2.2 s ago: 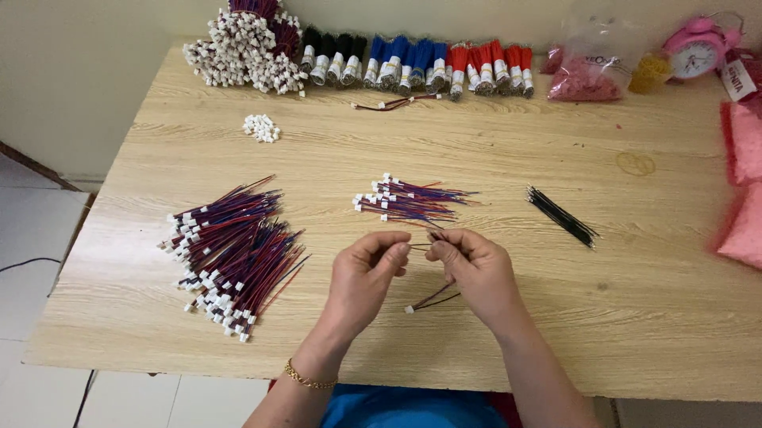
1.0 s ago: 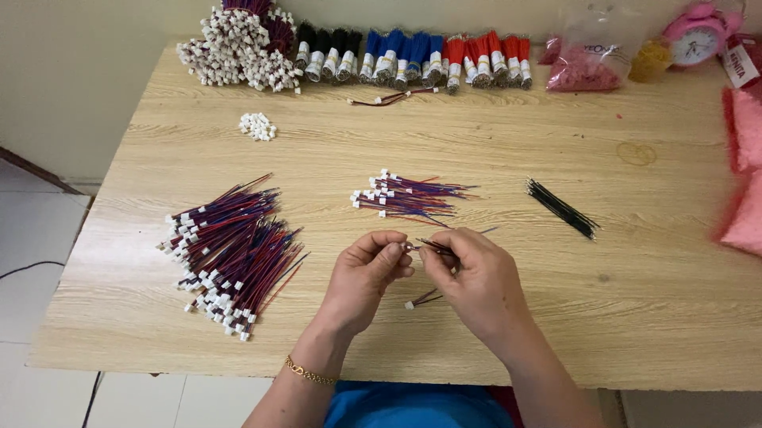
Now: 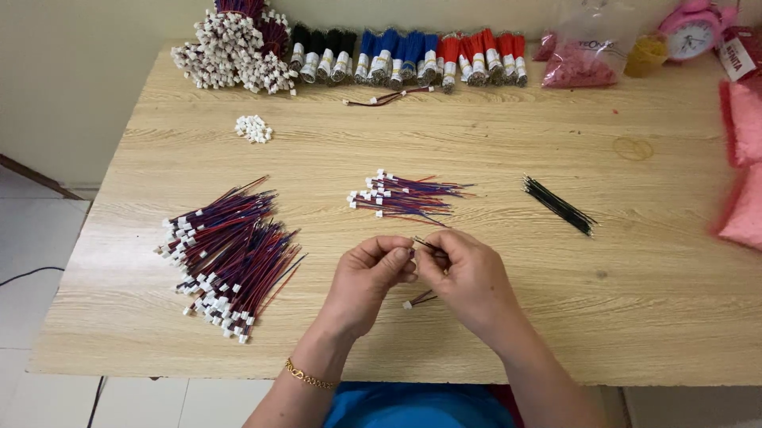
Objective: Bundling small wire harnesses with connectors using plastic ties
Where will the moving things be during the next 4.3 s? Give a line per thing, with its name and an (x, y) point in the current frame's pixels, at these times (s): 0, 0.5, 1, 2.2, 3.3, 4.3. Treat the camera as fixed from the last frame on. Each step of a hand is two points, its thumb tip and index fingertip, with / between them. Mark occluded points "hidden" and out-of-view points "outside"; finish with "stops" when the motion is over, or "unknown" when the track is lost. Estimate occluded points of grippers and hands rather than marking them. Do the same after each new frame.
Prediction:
red and blue wire harness with white connector: (438, 253) (427, 269) stops
red and blue wire harness with white connector: (414, 216) (414, 216) (412, 214) (445, 243) (438, 252) (438, 252)
red and blue wire harness with white connector: hidden hidden hidden hidden (395, 208) (431, 240)
small bunch of black wires: (433, 247) (470, 219) (447, 235) (446, 237) (442, 226) (444, 244)
left hand: (404, 250)/(410, 245) (387, 242)/(385, 230) (386, 219)/(381, 214) (404, 242)/(409, 235) (369, 228)/(370, 211) (414, 238)/(414, 227)
right hand: (420, 253)/(424, 256) (459, 221)/(447, 222) (435, 236)/(433, 231) (428, 245)/(432, 244) (445, 228)/(439, 229) (425, 243)/(421, 238)

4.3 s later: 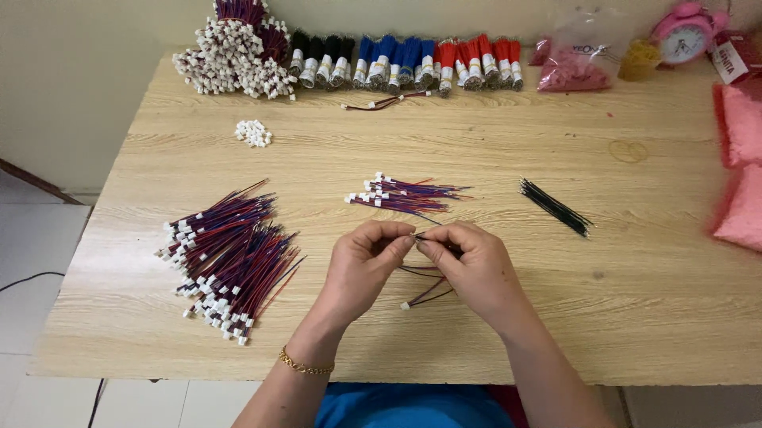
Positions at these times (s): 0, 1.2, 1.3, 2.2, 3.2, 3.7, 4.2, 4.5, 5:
red and blue wire harness with white connector: (429, 240) (447, 238) (447, 238) (439, 249) stops
red and blue wire harness with white connector: hidden hidden hidden (387, 203) (424, 220) (444, 234) (444, 240) stops
small bunch of black wires: (441, 244) (440, 237) (440, 237) (442, 237) (437, 225) (443, 227) hidden hidden hidden
left hand: (411, 239)/(412, 228) (401, 234)/(407, 228) (400, 235)/(408, 228) (357, 208)/(354, 193) (397, 218)/(402, 211) (400, 226)/(409, 220) (404, 231)/(413, 224) (407, 230)/(416, 225) (414, 232)/(418, 227)
right hand: (422, 243)/(419, 238) (421, 239)/(423, 236) (424, 239)/(425, 237) (436, 241)/(426, 237) (426, 224)/(421, 221) (432, 225)/(430, 229) (428, 234)/(430, 243) (428, 234)/(431, 245) (475, 211)/(479, 206)

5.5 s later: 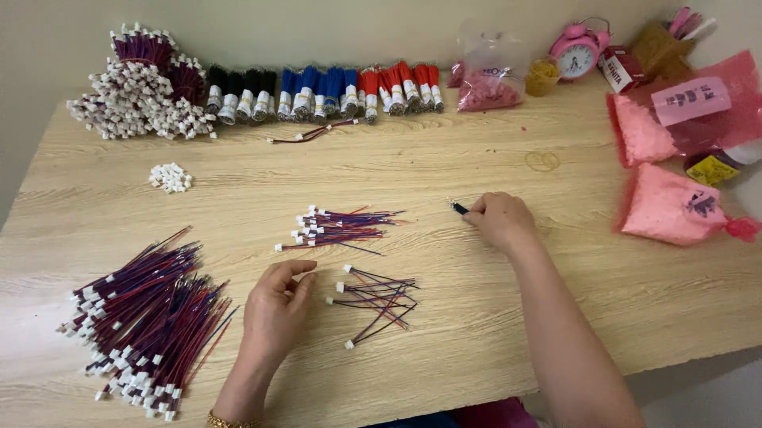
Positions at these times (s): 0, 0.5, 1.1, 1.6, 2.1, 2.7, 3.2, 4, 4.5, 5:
red and blue wire harness with white connector: (326, 245) (326, 245) (326, 245) (326, 245) (329, 243) (340, 253) (355, 260) (370, 268) (376, 272) (370, 294)
bunch of black wires: (474, 219) (475, 217) (508, 177) (448, 212) (380, 252) (359, 265) (359, 265) (354, 269) (358, 269) (382, 234)
left hand: (311, 277)/(314, 268) (318, 287)/(323, 276) (305, 283)/(308, 269) (346, 248)/(356, 225) (280, 253)/(277, 250) (310, 273)/(317, 257) (329, 266)/(333, 255) (330, 268)/(337, 259) (345, 274)/(349, 267) (308, 250)/(302, 240)
right hand: (465, 216)/(473, 218) (473, 211)/(476, 213) (511, 173)/(504, 183) (372, 272)/(354, 260) (383, 253)/(376, 259) (354, 263)/(345, 259) (353, 265)/(353, 258) (344, 269)/(348, 263) (356, 277)/(368, 277) (382, 233)/(378, 235)

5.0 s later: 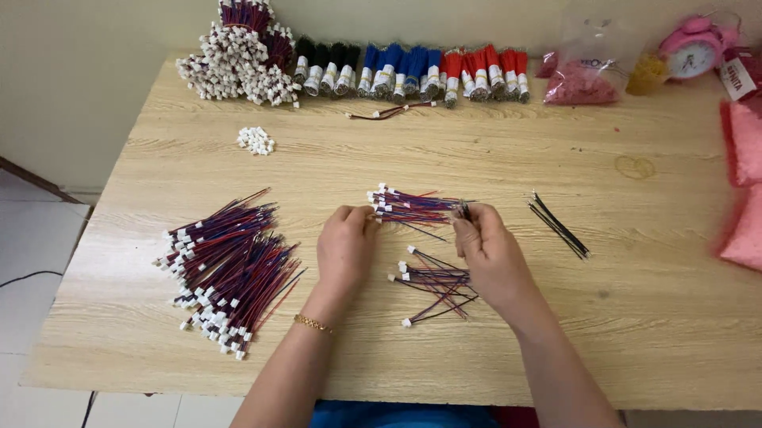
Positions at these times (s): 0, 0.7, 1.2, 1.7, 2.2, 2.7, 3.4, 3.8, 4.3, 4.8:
red and blue wire harness with white connector: (406, 216) (417, 224) (440, 235) (446, 244) (450, 250) (446, 258) (441, 267) hidden hidden hidden
red and blue wire harness with white connector: hidden hidden hidden hidden hidden hidden (413, 223) (423, 220) (433, 228) (444, 233)
bunch of black wires: (467, 216) (464, 237) (453, 238) (446, 240) (443, 241) (438, 248) (451, 233) stops
left hand: (375, 224)/(371, 214) (363, 219)/(370, 210) (409, 239)/(415, 223) (406, 240)/(412, 227) (410, 244)/(416, 232) (414, 258)/(419, 249) (384, 227)/(379, 222) (394, 219)/(399, 211) (408, 227)/(409, 222) (400, 226)/(407, 219)
right hand: (461, 216)/(453, 218) (443, 238)/(443, 235) (432, 238)/(431, 231) (424, 241)/(430, 241) (428, 248)/(435, 245) (431, 254)/(431, 248) (439, 234)/(435, 224) (431, 229)/(425, 223) (428, 231)/(422, 223) (424, 232)/(428, 228)

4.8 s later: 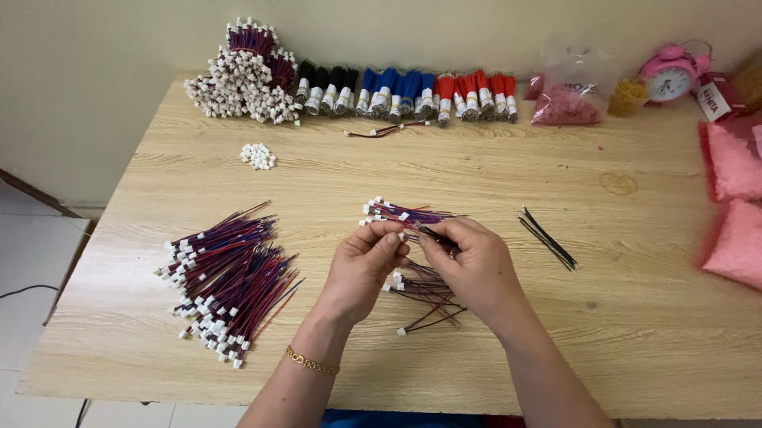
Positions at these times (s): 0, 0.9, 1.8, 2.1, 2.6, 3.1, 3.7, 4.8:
red and blue wire harness with white connector: (437, 241) (441, 248) (439, 271) hidden hidden hidden hidden hidden
red and blue wire harness with white connector: hidden hidden hidden hidden (433, 216) (437, 223) (444, 240) (457, 242)
bunch of black wires: (439, 239) (434, 243) (487, 215) (474, 224) (460, 231) (460, 233) (453, 241) (445, 248)
left hand: (396, 236)/(402, 229) (399, 240)/(404, 234) (405, 215)/(405, 203) (407, 220)/(408, 213) (404, 213)/(407, 208) (416, 229)/(421, 221) (417, 243)/(421, 234) (411, 248)/(415, 229)
right hand: (418, 239)/(422, 236) (415, 239)/(415, 242) (483, 214)/(476, 224) (463, 229)/(461, 226) (453, 235)/(446, 231) (445, 238)/(443, 231) (435, 245)/(434, 242) (434, 259)/(438, 246)

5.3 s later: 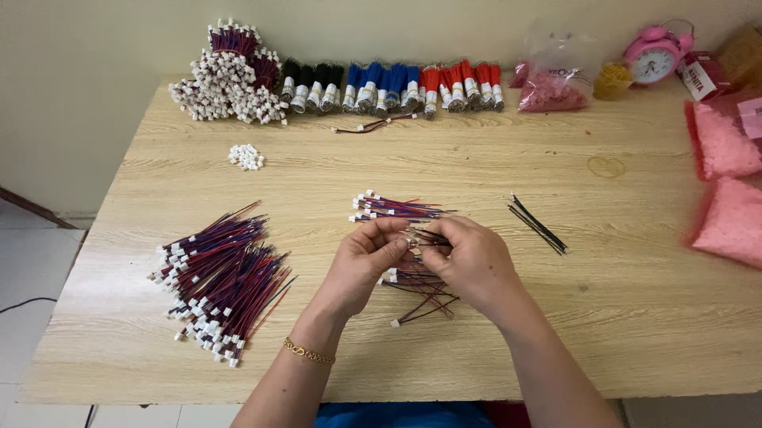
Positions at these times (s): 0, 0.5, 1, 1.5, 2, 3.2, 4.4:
red and blue wire harness with white connector: (441, 241) (439, 249) (433, 252) (430, 255) hidden hidden hidden
red and blue wire harness with white connector: hidden hidden hidden (404, 211) (404, 205) (431, 231) (435, 245)
bunch of black wires: (432, 238) (433, 246) (467, 213) (459, 219) (437, 217) (438, 232) (430, 240)
left hand: (405, 241)/(406, 223) (410, 252)/(411, 235) (395, 258)/(399, 247) (376, 217)/(375, 213) (374, 201)/(372, 196) (395, 227)/(400, 218) (405, 246)/(406, 236)
right hand: (421, 248)/(424, 236) (418, 253)/(422, 247) (457, 213)/(446, 223) (450, 219)/(442, 223) (433, 220)/(426, 219) (418, 234)/(415, 233) (412, 244)/(416, 246)

